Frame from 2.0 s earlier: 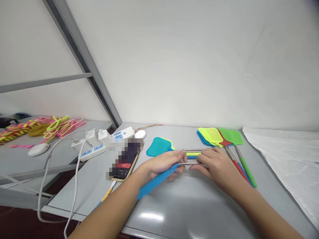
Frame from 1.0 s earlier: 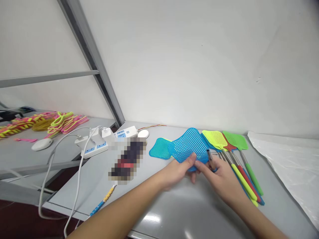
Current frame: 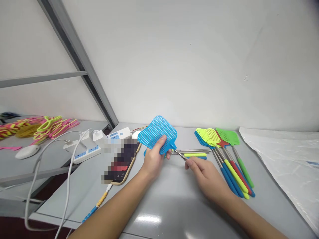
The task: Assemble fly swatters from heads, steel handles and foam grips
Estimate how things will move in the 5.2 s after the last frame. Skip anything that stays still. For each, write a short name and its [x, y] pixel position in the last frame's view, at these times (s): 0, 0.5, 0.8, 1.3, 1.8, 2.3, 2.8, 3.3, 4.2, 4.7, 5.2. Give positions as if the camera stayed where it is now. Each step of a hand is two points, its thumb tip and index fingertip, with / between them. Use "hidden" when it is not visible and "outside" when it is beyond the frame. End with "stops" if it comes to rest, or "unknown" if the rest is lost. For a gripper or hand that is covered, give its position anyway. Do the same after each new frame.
blue fly swatter head: [158, 134] [157, 133] [158, 133] [160, 135] [159, 134] [161, 135] [163, 137] [164, 135] [129, 125] [112, 119] [83, 80]
telescopic steel handle with blue grip: [192, 164] [193, 163] [194, 162] [196, 160] [196, 160] [197, 161] [197, 161] [196, 163] [195, 166] [212, 199] [211, 182]
left hand: [166, 136]/[165, 140] [168, 137]/[166, 143] [169, 138]/[170, 147] [172, 138]/[172, 151] [172, 139]/[173, 154] [174, 141]/[175, 157] [176, 142]/[176, 159] [175, 142]/[173, 162] [149, 127]/[156, 134] [160, 149]/[172, 170] [198, 169]/[210, 188]
right hand: [189, 160]/[188, 172] [190, 160]/[191, 172] [191, 159]/[192, 168] [194, 158]/[194, 166] [193, 158]/[191, 165] [196, 159]/[197, 166] [194, 159]/[195, 167] [190, 158]/[191, 170] [224, 189]/[225, 196] outside outside

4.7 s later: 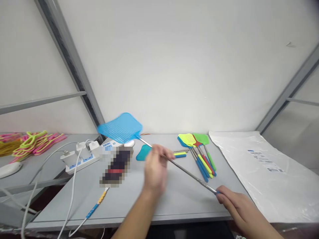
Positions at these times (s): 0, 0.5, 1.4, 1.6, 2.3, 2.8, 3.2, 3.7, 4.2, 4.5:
blue fly swatter head: [121, 128] [110, 108] [105, 103] [101, 101] [89, 82] [97, 91] [97, 104] [97, 131] [96, 135] [97, 132]
telescopic steel handle with blue grip: [183, 170] [183, 161] [183, 163] [180, 162] [174, 150] [165, 145] [169, 151] [182, 160] [183, 163] [190, 164]
left hand: [152, 142]/[160, 154] [172, 149]/[179, 160] [180, 154]/[187, 163] [166, 146]/[173, 156] [175, 143]/[183, 151] [196, 158]/[204, 165] [171, 145]/[177, 148] [135, 141]/[143, 140] [111, 143]/[123, 139] [113, 134]/[123, 137]
right hand: [219, 197]/[221, 206] [231, 201]/[228, 206] [244, 212]/[238, 213] [249, 216]/[243, 217] [248, 203]/[241, 200] [229, 187]/[225, 188] [237, 188]/[232, 187] [243, 182]/[241, 177] [246, 183]/[248, 181] [246, 185]/[247, 182]

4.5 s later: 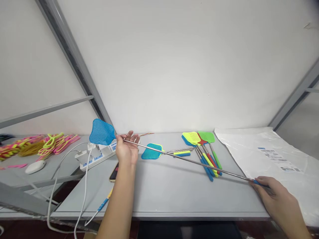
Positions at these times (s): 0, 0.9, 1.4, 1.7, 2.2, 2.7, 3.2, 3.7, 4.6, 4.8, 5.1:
blue fly swatter head: [103, 133] [134, 130] [148, 127] [142, 122] [166, 129] [166, 133] [168, 136] [174, 136] [201, 136] stops
telescopic steel handle with blue grip: [192, 162] [194, 167] [193, 164] [185, 159] [188, 161] [187, 160] [189, 162] [190, 164] [212, 153] stops
left hand: [117, 134]/[126, 137] [141, 136]/[149, 130] [158, 132]/[168, 129] [151, 127]/[160, 126] [174, 138]/[184, 141] [171, 142]/[180, 141] [174, 143]/[176, 143] [175, 142]/[174, 145] [155, 151]/[153, 143] [159, 157]/[158, 147] [157, 155]/[157, 151]
right hand: [252, 184]/[254, 181] [229, 191]/[230, 189] [210, 181]/[211, 183] [203, 177]/[203, 183] [193, 166]/[192, 176] [192, 167]/[188, 167] [191, 168]/[190, 171] [190, 167]/[190, 171] [213, 155]/[216, 158] [212, 153]/[215, 155] [183, 154]/[183, 153]

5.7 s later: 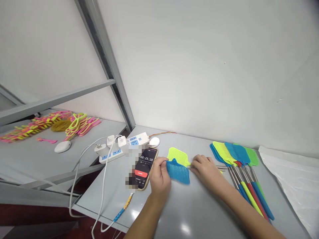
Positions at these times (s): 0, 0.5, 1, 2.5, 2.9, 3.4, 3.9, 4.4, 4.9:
blue fly swatter head: [177, 172] [184, 205] [187, 217] [173, 198] [175, 199] [174, 199] [174, 197] [174, 179] [178, 186]
steel handle rod: [208, 169] [222, 169] [238, 211] [220, 207] [216, 208] [211, 208] [210, 207] [210, 200] [215, 205]
left hand: [164, 163]/[168, 160] [192, 191]/[188, 177] [202, 207]/[198, 194] [179, 216]/[190, 200] [185, 219]/[191, 204] [183, 219]/[191, 207] [168, 190]/[172, 185] [185, 203]/[180, 188] [199, 205]/[197, 184]
right hand: [193, 167]/[193, 169] [209, 167]/[205, 164] [216, 208]/[210, 204] [220, 216]/[217, 207] [221, 214]/[217, 212] [214, 213]/[212, 212] [214, 213]/[213, 213] [213, 206]/[212, 206] [218, 209]/[217, 210]

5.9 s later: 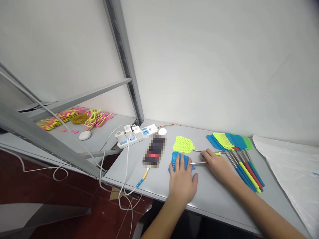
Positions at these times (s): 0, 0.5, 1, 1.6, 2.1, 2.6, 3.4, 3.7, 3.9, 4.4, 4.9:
steel handle rod: [207, 163] [210, 160] [230, 146] [249, 149] [236, 148] [225, 149] [229, 153] [227, 152] [232, 152] [242, 151] [238, 152]
blue foam grip: [211, 152] [211, 149] [211, 146] [215, 164] [214, 165] [212, 161] [214, 164] [213, 163] [216, 165] [226, 164] [225, 165]
left hand: [197, 173]/[192, 158] [197, 174]/[195, 155] [224, 147]/[222, 144] [225, 165]/[218, 168] [224, 164]/[222, 170] [223, 161]/[219, 166] [220, 165]/[218, 170] [220, 164]/[217, 169] [229, 166]/[228, 168] [214, 159]/[218, 154] [214, 156]/[217, 151]
right hand: [206, 158]/[204, 157] [208, 158]/[206, 157] [220, 145]/[216, 144] [248, 137]/[242, 142] [233, 139]/[227, 145] [230, 139]/[218, 141] [235, 137]/[233, 149] [233, 137]/[231, 148] [241, 137]/[239, 150] [244, 137]/[243, 152] [240, 140]/[241, 154]

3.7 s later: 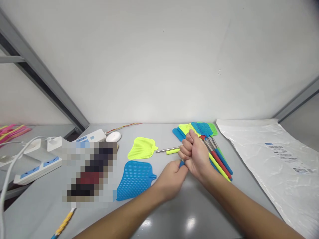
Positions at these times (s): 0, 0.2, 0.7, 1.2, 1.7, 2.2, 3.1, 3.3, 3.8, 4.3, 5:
blue fly swatter head: [135, 180] [135, 180] [135, 180] [135, 180] [135, 180] [135, 180] [135, 180] [135, 180] [135, 180] [150, 172] [206, 164]
steel handle rod: [190, 150] [193, 149] [201, 147] [197, 148] [196, 157] [144, 140] [152, 146] [149, 144] [137, 138] [130, 135] [173, 151]
blue foam grip: [181, 165] [185, 167] [193, 162] [191, 162] [189, 166] [150, 152] [160, 157] [157, 159] [142, 149] [135, 145] [168, 158]
left hand: [185, 168]/[182, 175] [194, 169]/[194, 170] [177, 163]/[181, 154] [177, 159]/[179, 151] [195, 169]/[198, 168] [144, 139]/[155, 145] [151, 143]/[159, 149] [147, 142]/[157, 150] [130, 136]/[147, 142] [122, 132]/[140, 139] [177, 154]/[179, 156]
right hand: [192, 128]/[192, 144] [198, 126]/[199, 145] [200, 126]/[203, 147] [197, 131]/[202, 150] [199, 137]/[202, 154] [168, 162]/[168, 153] [164, 169]/[166, 177] [160, 172]/[166, 180] [154, 182]/[157, 173] [160, 166]/[161, 169] [189, 138]/[188, 141]

